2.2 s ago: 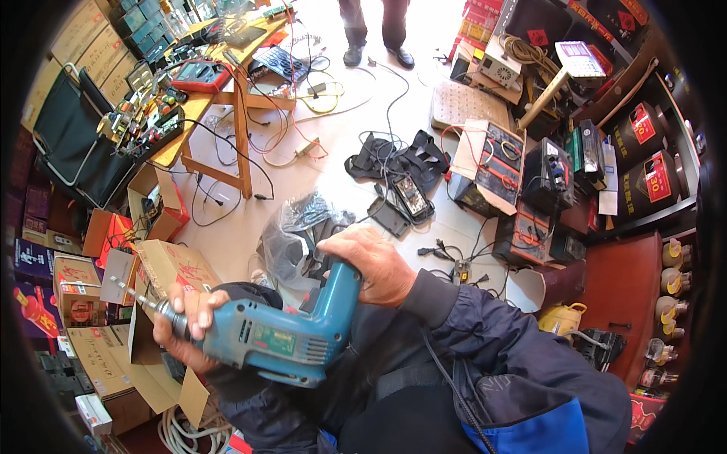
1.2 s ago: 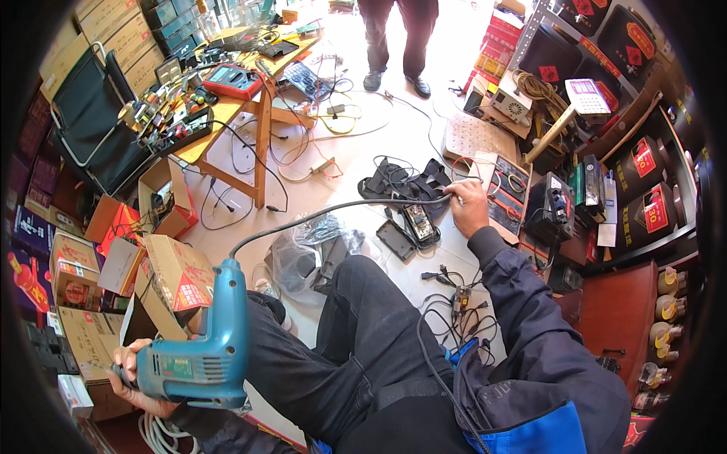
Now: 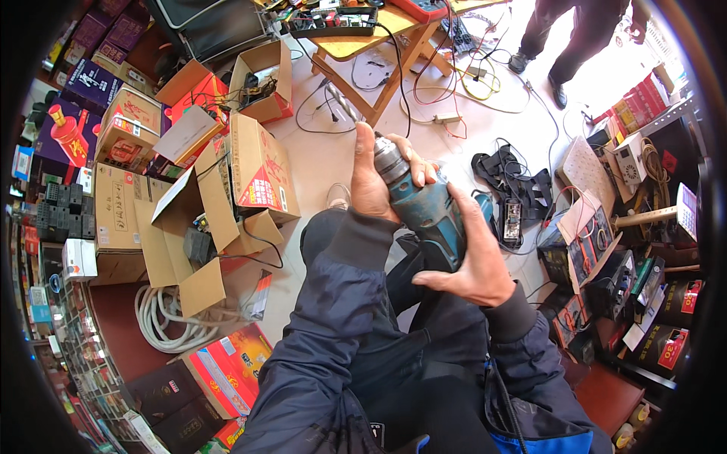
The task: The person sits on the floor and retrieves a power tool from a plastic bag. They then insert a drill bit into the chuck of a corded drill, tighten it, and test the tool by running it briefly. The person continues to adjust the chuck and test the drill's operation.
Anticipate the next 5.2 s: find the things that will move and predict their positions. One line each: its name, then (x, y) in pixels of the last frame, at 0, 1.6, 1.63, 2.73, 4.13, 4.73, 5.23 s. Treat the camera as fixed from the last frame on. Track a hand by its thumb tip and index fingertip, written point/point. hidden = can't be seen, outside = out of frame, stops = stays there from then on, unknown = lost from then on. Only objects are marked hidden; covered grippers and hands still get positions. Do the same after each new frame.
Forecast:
teal corded power drill: (428, 213) (496, 217) (497, 217) (480, 192) (474, 198) (477, 195) (483, 197)
left hand: (346, 124)/(404, 156) (468, 182)/(474, 151) (469, 183)/(475, 152) (403, 132)/(409, 129) (388, 128)/(425, 129) (424, 150)/(435, 117) (421, 144)/(442, 120)
right hand: (421, 277)/(455, 187) (503, 261)/(485, 229) (503, 261)/(484, 230) (494, 224)/(487, 197) (493, 230)/(478, 205) (505, 227)/(478, 208) (511, 229)/(480, 212)

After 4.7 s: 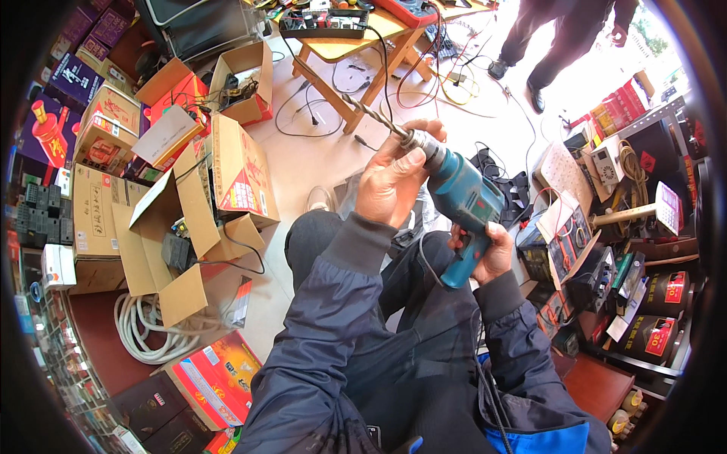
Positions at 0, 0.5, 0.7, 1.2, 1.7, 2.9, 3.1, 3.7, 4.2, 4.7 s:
teal corded power drill: (465, 196) (471, 198) (470, 197) (467, 199) (469, 206) (451, 207) (453, 212) (448, 183) stops
left hand: (417, 152)/(426, 120) (414, 146)/(434, 123) (416, 146)/(437, 125) (436, 156)/(446, 128) (459, 170)/(467, 146) (441, 154)/(437, 148) (448, 159)/(443, 148) (381, 134)/(421, 131) (381, 131)/(414, 122) (370, 127)/(406, 126)
right hand: (491, 227)/(463, 210) (496, 228)/(466, 213) (497, 229)/(466, 215) (497, 227)/(465, 227) (496, 221)/(462, 230) (475, 234)/(477, 235) (487, 196)/(491, 179) (469, 218)/(450, 220) (476, 206)/(452, 215) (484, 205)/(449, 208)

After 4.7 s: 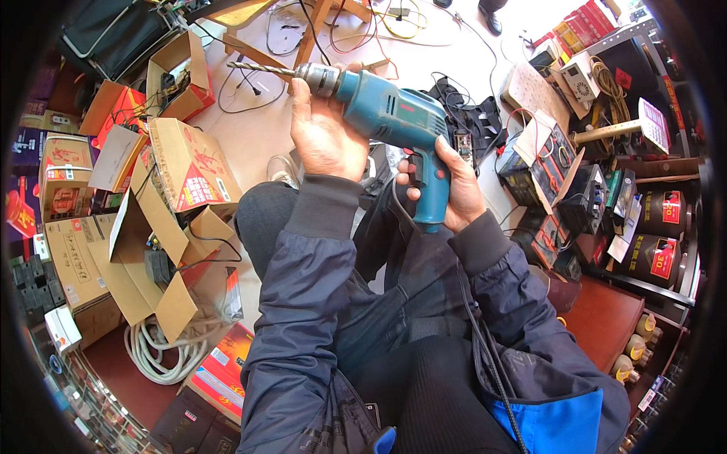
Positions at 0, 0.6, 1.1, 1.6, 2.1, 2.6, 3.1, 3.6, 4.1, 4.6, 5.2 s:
teal corded power drill: (395, 116) (395, 119) (389, 122) (290, 123) (281, 156) (247, 167) (229, 179) (225, 178) (237, 174) (251, 166) (271, 157)
left hand: (290, 82)/(332, 69) (307, 79)/(343, 72) (328, 83)/(346, 77) (212, 108)/(256, 90) (189, 135)/(255, 80) (164, 160)/(217, 101) (155, 181)/(200, 135) (151, 182)/(193, 139) (153, 171)/(206, 130) (163, 160)/(220, 125) (181, 144)/(240, 111)
right hand: (444, 137)/(405, 147) (430, 153)/(398, 149) (398, 159)/(400, 144) (432, 111)/(440, 104) (407, 147)/(412, 126) (508, 128)/(498, 121) (461, 75)/(456, 76) (434, 99)/(430, 98) (491, 134)/(481, 135) (495, 104)/(482, 105) (474, 131)/(464, 132)

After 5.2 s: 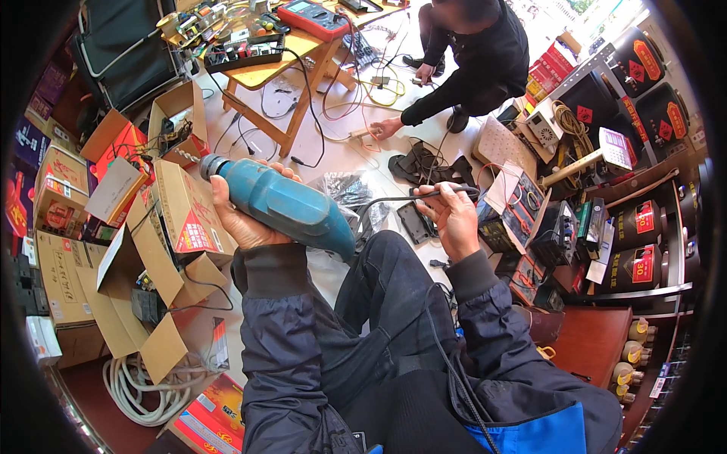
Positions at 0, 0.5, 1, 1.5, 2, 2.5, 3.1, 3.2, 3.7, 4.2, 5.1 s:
teal corded power drill: (282, 204) (294, 202) (373, 200) (398, 198) (391, 194) (393, 199) (387, 201) (386, 200) (381, 210) (381, 207) (377, 201)
left hand: (206, 182)/(257, 163) (224, 173)/(271, 162) (321, 154)/(347, 157) (341, 155)/(377, 156) (349, 161)/(369, 155) (351, 164)/(373, 162) (353, 166)/(368, 166) (350, 164)/(366, 167) (342, 163)/(366, 174) (344, 163)/(366, 172) (304, 152)/(355, 157)
right hand: (447, 185)/(438, 186) (445, 186)/(434, 189) (378, 263)/(370, 225) (407, 250)/(384, 221) (405, 247)/(378, 223) (399, 258)/(378, 232) (391, 260)/(374, 234) (388, 263)/(372, 237) (381, 271)/(370, 246) (379, 268)/(370, 246) (385, 266)/(369, 231)

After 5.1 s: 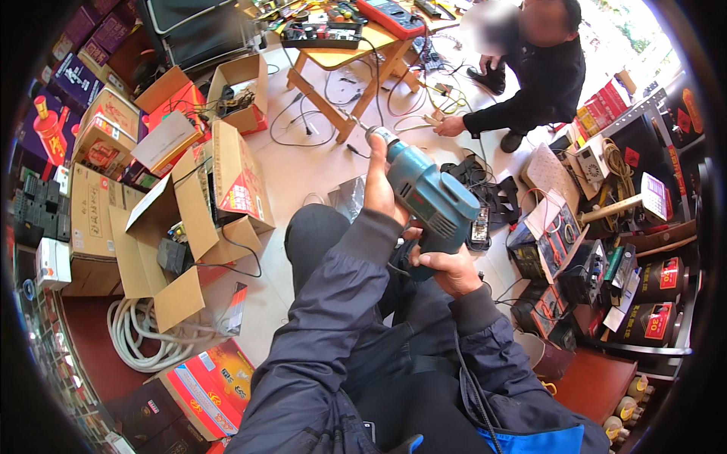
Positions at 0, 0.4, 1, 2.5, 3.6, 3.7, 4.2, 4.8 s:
teal corded power drill: (429, 195) (432, 216) (432, 219) (435, 221) (426, 223) stops
left hand: (371, 136)/(416, 151) (383, 133)/(388, 147) (384, 139)/(389, 148) (387, 139)/(400, 150) (385, 148)/(394, 156) stops
right hand: (425, 259)/(416, 223) (431, 282)/(419, 241) (429, 283)/(421, 252) (434, 289)/(414, 251) (426, 290)/(414, 254) (423, 290)/(413, 255) (420, 289)/(414, 257) (417, 291)/(415, 261)

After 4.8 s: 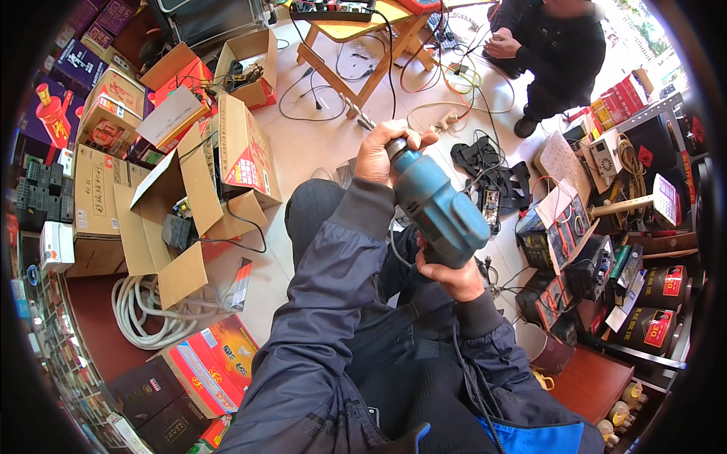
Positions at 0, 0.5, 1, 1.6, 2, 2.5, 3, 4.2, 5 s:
teal corded power drill: (436, 205) (434, 206) (452, 190) (452, 190) (457, 191) (451, 193) (445, 211) stops
left hand: (396, 121)/(407, 136) (396, 122)/(406, 137) (400, 117)/(423, 122) (397, 114)/(415, 121) (411, 120)/(435, 125) (404, 116)/(417, 126) (406, 122)/(419, 136) (400, 126)/(414, 138) (401, 127)/(418, 139)
right hand: (425, 273)/(424, 242) (423, 273)/(423, 245) (460, 240)/(439, 218) (451, 227)/(445, 221) (448, 225)/(452, 220) (450, 232)/(457, 213) (448, 270)/(426, 246) (448, 270)/(432, 244) (452, 272)/(433, 240)

